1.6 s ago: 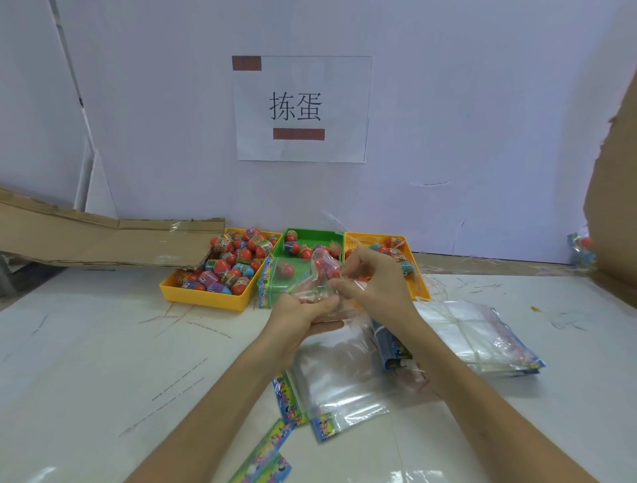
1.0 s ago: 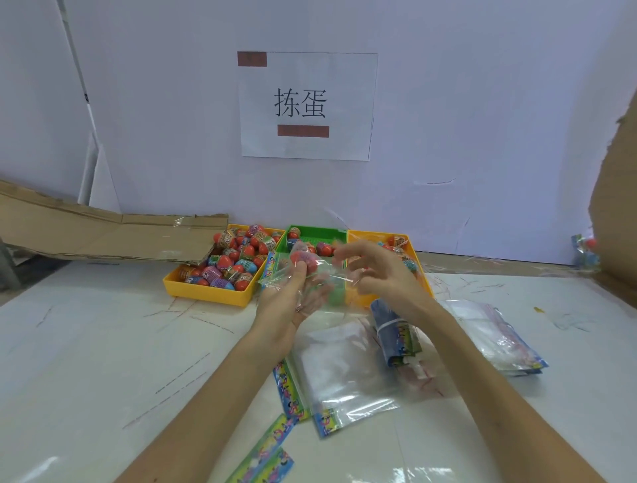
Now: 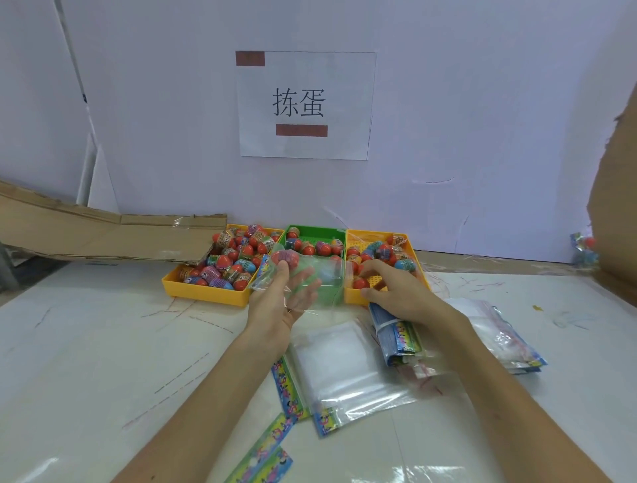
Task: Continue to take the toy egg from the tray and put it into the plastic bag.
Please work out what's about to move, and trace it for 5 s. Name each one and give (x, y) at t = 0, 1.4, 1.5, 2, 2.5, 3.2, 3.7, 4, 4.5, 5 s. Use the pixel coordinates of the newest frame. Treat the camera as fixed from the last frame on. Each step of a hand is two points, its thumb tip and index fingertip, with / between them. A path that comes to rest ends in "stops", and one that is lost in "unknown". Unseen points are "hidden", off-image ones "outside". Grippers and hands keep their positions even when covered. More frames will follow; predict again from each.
clear plastic bag: (307, 272) (308, 275) (309, 273) (324, 271) (323, 272) (319, 278) (314, 276) stops
red and purple toy egg: (286, 259) (292, 260) (295, 259) (308, 258) (320, 258) (311, 265) (295, 265) stops
red and orange toy egg: (364, 283) (319, 280) (321, 277) (313, 277) (308, 280) (300, 285) (290, 284) stops
red toy egg with gold label: hidden hidden hidden hidden hidden hidden (367, 268) (367, 268) (362, 270) (386, 257)
left hand: (287, 262)/(302, 264) (313, 271)/(321, 271) (316, 271)/(323, 267) (329, 277)/(339, 276) (338, 280)/(345, 278) (319, 268)/(329, 265) (305, 270)/(313, 267) (304, 271)/(311, 266) (303, 268)/(310, 265) (302, 266)/(309, 264)
right hand: (360, 289)/(358, 277) (331, 281)/(327, 264) (332, 278)/(332, 266) (332, 274)/(339, 254) (328, 278)/(328, 240) (354, 284)/(342, 244) (370, 282)/(363, 269) (364, 279)/(356, 272) (364, 276)/(358, 265) (378, 267)/(374, 249)

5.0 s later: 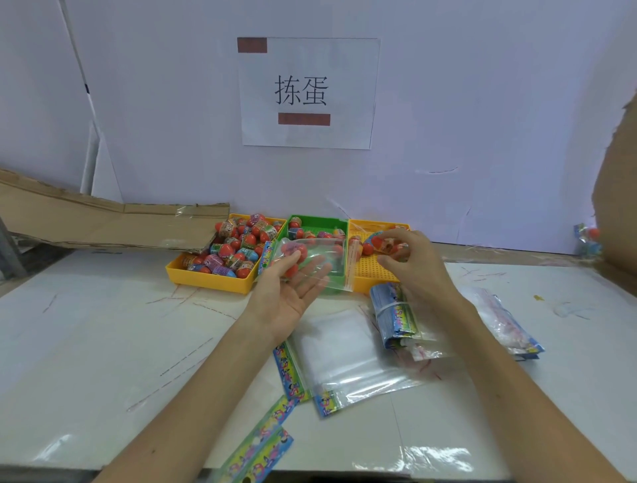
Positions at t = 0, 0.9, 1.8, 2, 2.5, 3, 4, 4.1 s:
red and orange toy egg: (290, 270) (280, 265) (290, 267) (293, 270) (285, 273) (282, 271) (278, 267) (276, 265)
red toy egg with gold label: (388, 246) (334, 261) (327, 256) (328, 259) (318, 258) (314, 258) (313, 252) (310, 249)
blue toy egg: hidden hidden hidden hidden hidden (389, 247) (360, 245) (353, 247)
left hand: (304, 253)/(311, 251) (309, 254)/(314, 253) (318, 259)/(329, 255) (322, 267)/(334, 264) (313, 265)/(321, 260) (310, 265)/(318, 259) (305, 258)/(313, 253) (303, 256)/(313, 250)
right hand: (379, 256)/(375, 238) (342, 264)/(330, 252) (339, 261)/(355, 265) (338, 261)/(370, 275) (342, 259)/(359, 273) (384, 264)/(386, 250) (360, 250)/(359, 234) (353, 254)/(353, 237)

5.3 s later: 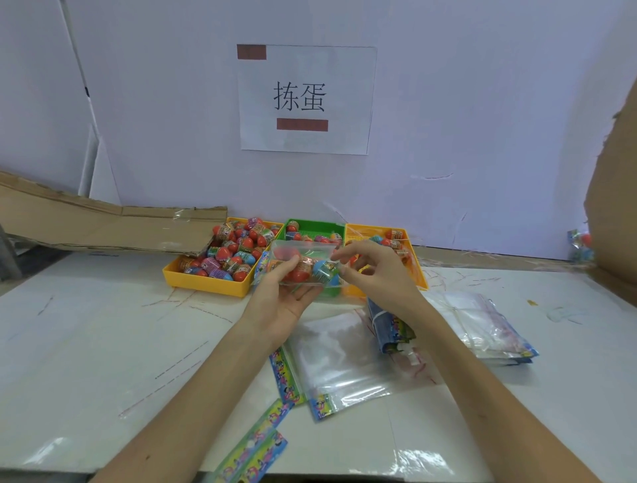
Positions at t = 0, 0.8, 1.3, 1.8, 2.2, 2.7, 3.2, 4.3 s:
clear plastic bag: (307, 265) (310, 265) (309, 267) (302, 251) (307, 248) (299, 249) (299, 251) (318, 254)
red and purple toy egg: (286, 254) (292, 251) (288, 255) (280, 243) (286, 240) (275, 244) (275, 246) (305, 241)
red and orange toy egg: (278, 267) (279, 266) (278, 268) (274, 262) (284, 262) (278, 265) (279, 266) (314, 262)
red toy egg with gold label: (302, 271) (307, 272) (305, 273) (302, 261) (307, 258) (296, 258) (296, 259) (335, 240)
blue toy egg: (325, 270) (330, 255) (319, 257) (310, 238) (313, 235) (302, 236) (303, 238) (323, 220)
left hand: (303, 259)/(309, 259) (310, 262)/(319, 259) (308, 265)/(315, 265) (303, 253)/(314, 249) (285, 239)/(307, 240) (287, 249)/(299, 243) (286, 249)/(300, 242) (297, 246)/(315, 238)
right hand: (340, 265)/(331, 255) (336, 261)/(338, 251) (348, 249)/(343, 244) (323, 267)/(327, 269) (372, 241)/(366, 241) (404, 177)/(382, 182) (399, 168)/(375, 179) (370, 232)/(370, 236)

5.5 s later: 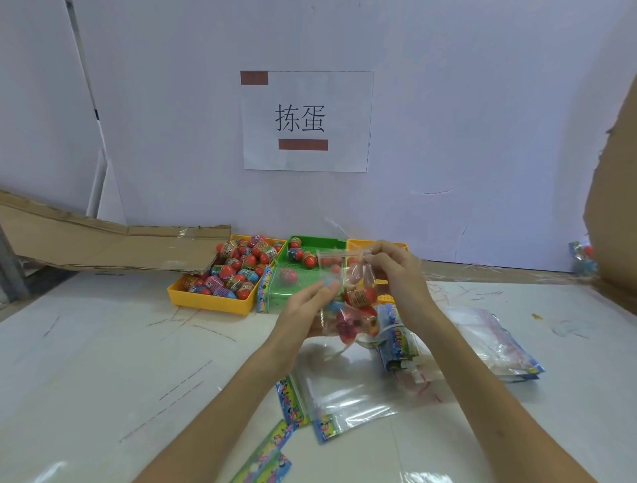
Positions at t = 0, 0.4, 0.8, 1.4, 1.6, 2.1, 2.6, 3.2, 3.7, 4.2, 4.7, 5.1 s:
clear plastic bag: (347, 297) (330, 301) (329, 299) (326, 299) (326, 299) (327, 298) (327, 298) (328, 295) (327, 292) (332, 291) (321, 301) (322, 315)
red and purple toy egg: (347, 328) (328, 328) (327, 330) (321, 328) (320, 328) (324, 320) (323, 320) (320, 321) (321, 315) (330, 315) (313, 325) (313, 335)
red and orange toy egg: (369, 322) (347, 322) (348, 324) (343, 322) (342, 323) (344, 316) (344, 316) (343, 317) (341, 309) (352, 308) (335, 323) (332, 338)
red toy egg with gold label: (361, 294) (342, 297) (340, 300) (340, 296) (340, 297) (338, 296) (340, 292) (339, 291) (338, 286) (341, 284) (332, 298) (331, 312)
blue toy egg: (333, 311) (318, 300) (316, 301) (314, 296) (314, 295) (313, 293) (314, 292) (313, 294) (313, 289) (316, 287) (305, 296) (315, 304)
left hand: (342, 281)/(351, 290) (318, 279)/(334, 281) (314, 281)/(331, 276) (307, 270)/(315, 271) (308, 271)/(314, 274) (295, 273)/(299, 273) (308, 268)/(312, 270) (315, 275)/(324, 270) (316, 270)/(326, 257) (305, 263)/(328, 256) (304, 268)/(317, 266) (315, 274)/(325, 276)
right hand: (368, 259)/(365, 264) (340, 268)/(341, 274) (334, 277)/(343, 288) (337, 271)/(342, 280) (337, 271)/(341, 280) (334, 273)/(342, 277) (343, 270)/(348, 275) (342, 267)/(343, 269) (352, 265)/(349, 266) (345, 266)/(345, 267) (337, 279)/(336, 278) (335, 277)/(334, 274)

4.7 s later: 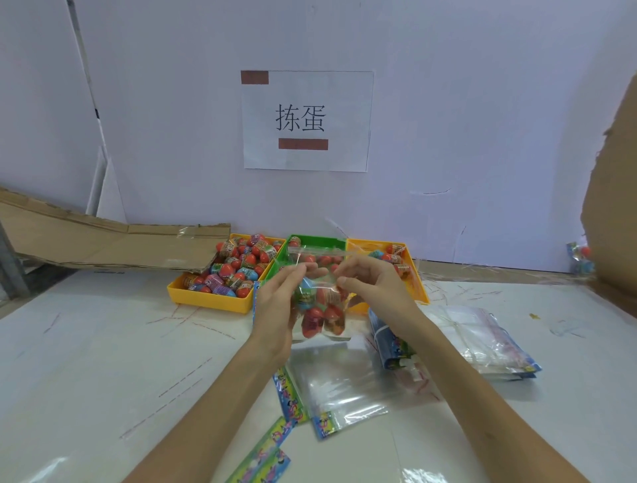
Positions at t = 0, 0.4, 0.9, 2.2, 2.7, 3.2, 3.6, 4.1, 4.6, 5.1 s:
clear plastic bag: (320, 299) (321, 313) (328, 324) (332, 330) (324, 321) stops
red and purple toy egg: (313, 323) (312, 333) (322, 344) (323, 350) (312, 340) stops
red and orange toy egg: (334, 321) (331, 336) (342, 345) (343, 354) (334, 344) stops
red toy egg with gold label: (331, 296) (330, 310) (340, 318) (343, 325) (335, 318) stops
blue toy egg: (305, 294) (314, 302) hidden (323, 301) (318, 307) stops
thin clear peel-off strip: hidden hidden hidden (337, 280) (374, 267) (411, 262) (441, 272) (446, 284) (450, 277) (454, 268)
left hand: (304, 266)/(317, 265) (315, 272)/(325, 275) (323, 284)/(337, 276) (324, 289)/(341, 282) (308, 283)/(319, 279) (302, 282)/(312, 278) (304, 281)/(313, 277) (305, 282)/(314, 278) stops
right hand: (336, 277)/(335, 277) (334, 276)/(334, 272) (324, 273)/(333, 262) (349, 265)/(348, 270) (395, 252)/(393, 257) (429, 256)/(425, 258) (459, 269)/(456, 274) (463, 288)/(470, 253) (455, 271)/(446, 268) (462, 263)/(485, 267)

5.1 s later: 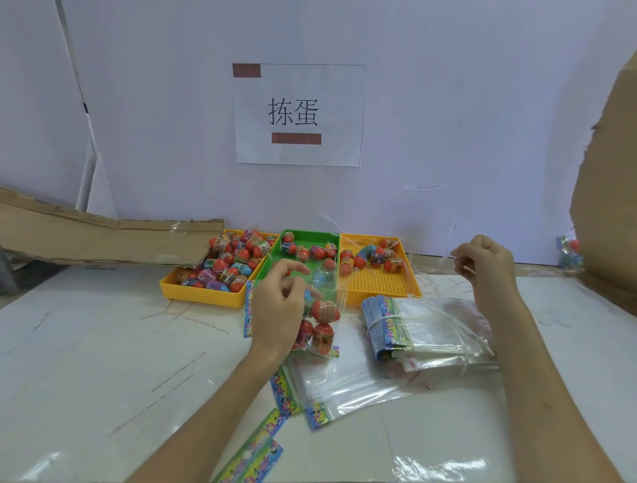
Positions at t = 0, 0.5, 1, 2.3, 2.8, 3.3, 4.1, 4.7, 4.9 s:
clear plastic bag: (317, 317) (317, 317) (317, 316) (318, 319) (318, 319) (321, 318) (313, 290) (322, 274) (323, 276)
red and purple toy egg: (304, 334) (303, 335) (304, 334) (304, 336) (305, 335) (306, 334) (305, 313) (317, 298) (319, 299)
red and orange toy egg: (322, 338) (323, 339) (323, 338) (323, 341) (324, 341) (325, 339) (327, 307) (341, 293) (341, 293)
red toy egg with gold label: (325, 312) (325, 312) (326, 312) (327, 314) (327, 314) (328, 313) (322, 283) (333, 269) (335, 270)
blue toy egg: (308, 302) (307, 302) (308, 302) (311, 305) (311, 305) (313, 304) (298, 285) (307, 270) (309, 271)
thin clear peel-off strip: (446, 261) (429, 268) (429, 263) hidden hidden hidden hidden hidden hidden
left hand: (297, 277)/(309, 275) (300, 279)/(310, 276) (300, 278)/(310, 276) (303, 278)/(314, 276) (304, 276)/(315, 275) (304, 275)/(315, 273) (297, 251)/(289, 249) (303, 264)/(303, 260) (304, 267)/(303, 267)
right hand: (453, 256)/(475, 260) (419, 243)/(456, 263) (487, 212)/(437, 224) (432, 205)/(407, 215) (405, 258)/(407, 274) (400, 235)/(398, 248) (328, 267)/(331, 276) (340, 252)/(340, 260) (341, 253)/(341, 260)

